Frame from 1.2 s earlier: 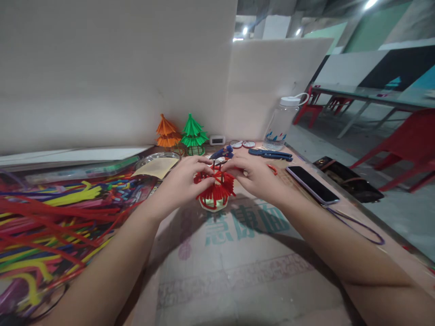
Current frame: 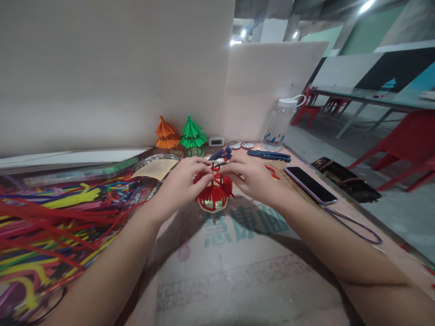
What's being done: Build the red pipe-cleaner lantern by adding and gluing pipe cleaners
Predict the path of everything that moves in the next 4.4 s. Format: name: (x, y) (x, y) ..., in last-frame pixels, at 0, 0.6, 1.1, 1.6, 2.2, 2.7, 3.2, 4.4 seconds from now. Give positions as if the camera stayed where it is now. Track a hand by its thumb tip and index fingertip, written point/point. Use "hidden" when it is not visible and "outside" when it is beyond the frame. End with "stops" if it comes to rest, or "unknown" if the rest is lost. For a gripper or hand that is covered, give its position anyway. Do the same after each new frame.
scissors with red and yellow handles: (269, 170) (269, 170) (269, 170) (269, 170) (269, 170) (269, 170) (250, 174) (227, 195)
long red pipe cleaner: hidden hidden hidden hidden hidden (218, 123) (196, 117) (204, 141)
left hand: (213, 174)/(212, 179) (212, 174)/(213, 178) (212, 174)/(212, 179) (220, 172)/(227, 169) (238, 184)/(244, 168) (188, 151)/(184, 154) (172, 141)/(172, 144) (202, 168)/(202, 181)
right hand: (227, 171)/(219, 175) (226, 171)/(219, 176) (226, 172)/(223, 176) (230, 170)/(227, 174) (242, 164)/(243, 169) (270, 145)/(264, 144) (253, 176)/(251, 171) (233, 218)/(208, 184)

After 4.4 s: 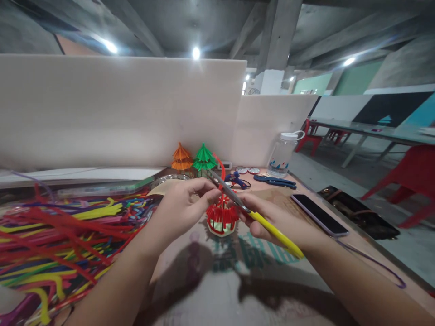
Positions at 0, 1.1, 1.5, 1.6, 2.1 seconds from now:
scissors with red and yellow handles: (248, 213) (265, 203) (260, 211) stops
left hand: (220, 191)/(219, 202) (205, 178)/(203, 182) stops
right hand: (249, 236)/(224, 205) (256, 205)/(259, 201) (251, 194)/(248, 192) (244, 186)/(240, 181) (239, 188)/(233, 185)

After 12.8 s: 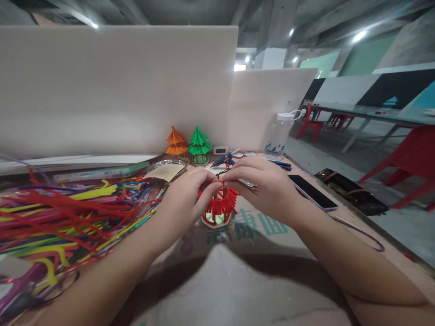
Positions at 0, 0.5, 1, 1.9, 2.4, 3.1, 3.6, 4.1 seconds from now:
left hand: (221, 184)/(217, 191) (219, 182)/(218, 185) (216, 184)/(217, 189) (217, 194)/(213, 196) (218, 194)/(214, 195) (219, 196)/(216, 191) (220, 194)/(219, 178) (210, 200)/(213, 175)
right hand: (226, 181)/(222, 183) (225, 182)/(222, 186) (223, 182)/(222, 184) (218, 184)/(219, 187) (217, 184)/(218, 187) (237, 182)/(238, 189) (225, 194)/(220, 194) (222, 197)/(219, 202)

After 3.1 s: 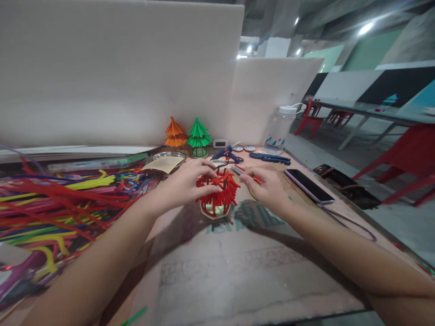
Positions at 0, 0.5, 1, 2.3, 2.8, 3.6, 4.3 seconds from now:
left hand: (220, 187)/(217, 182) (221, 184)/(221, 169) (211, 191)/(214, 166) (199, 168)/(203, 164) (209, 179)/(215, 170) (210, 176)/(213, 171) (211, 175)/(211, 176)
right hand: (239, 173)/(239, 181) (226, 186)/(221, 185) (223, 188)/(220, 193) (231, 179)/(231, 184) (226, 184)/(220, 184) (228, 174)/(224, 172) (220, 175)/(218, 178)

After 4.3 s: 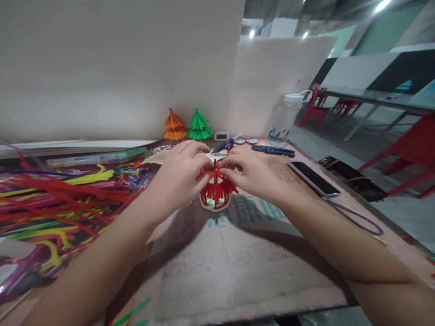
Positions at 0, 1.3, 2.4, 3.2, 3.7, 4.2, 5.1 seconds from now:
left hand: (212, 169)/(212, 169) (207, 175)/(211, 151) (210, 167)/(214, 158) (201, 161)/(203, 160) (205, 178)/(207, 182) (180, 137)/(178, 156) (187, 163)/(197, 163)
right hand: (221, 168)/(220, 171) (225, 163)/(220, 162) (238, 155)/(231, 152) (241, 158)/(234, 155) (240, 171)/(236, 174) (243, 166)/(239, 167) (248, 160)/(244, 159)

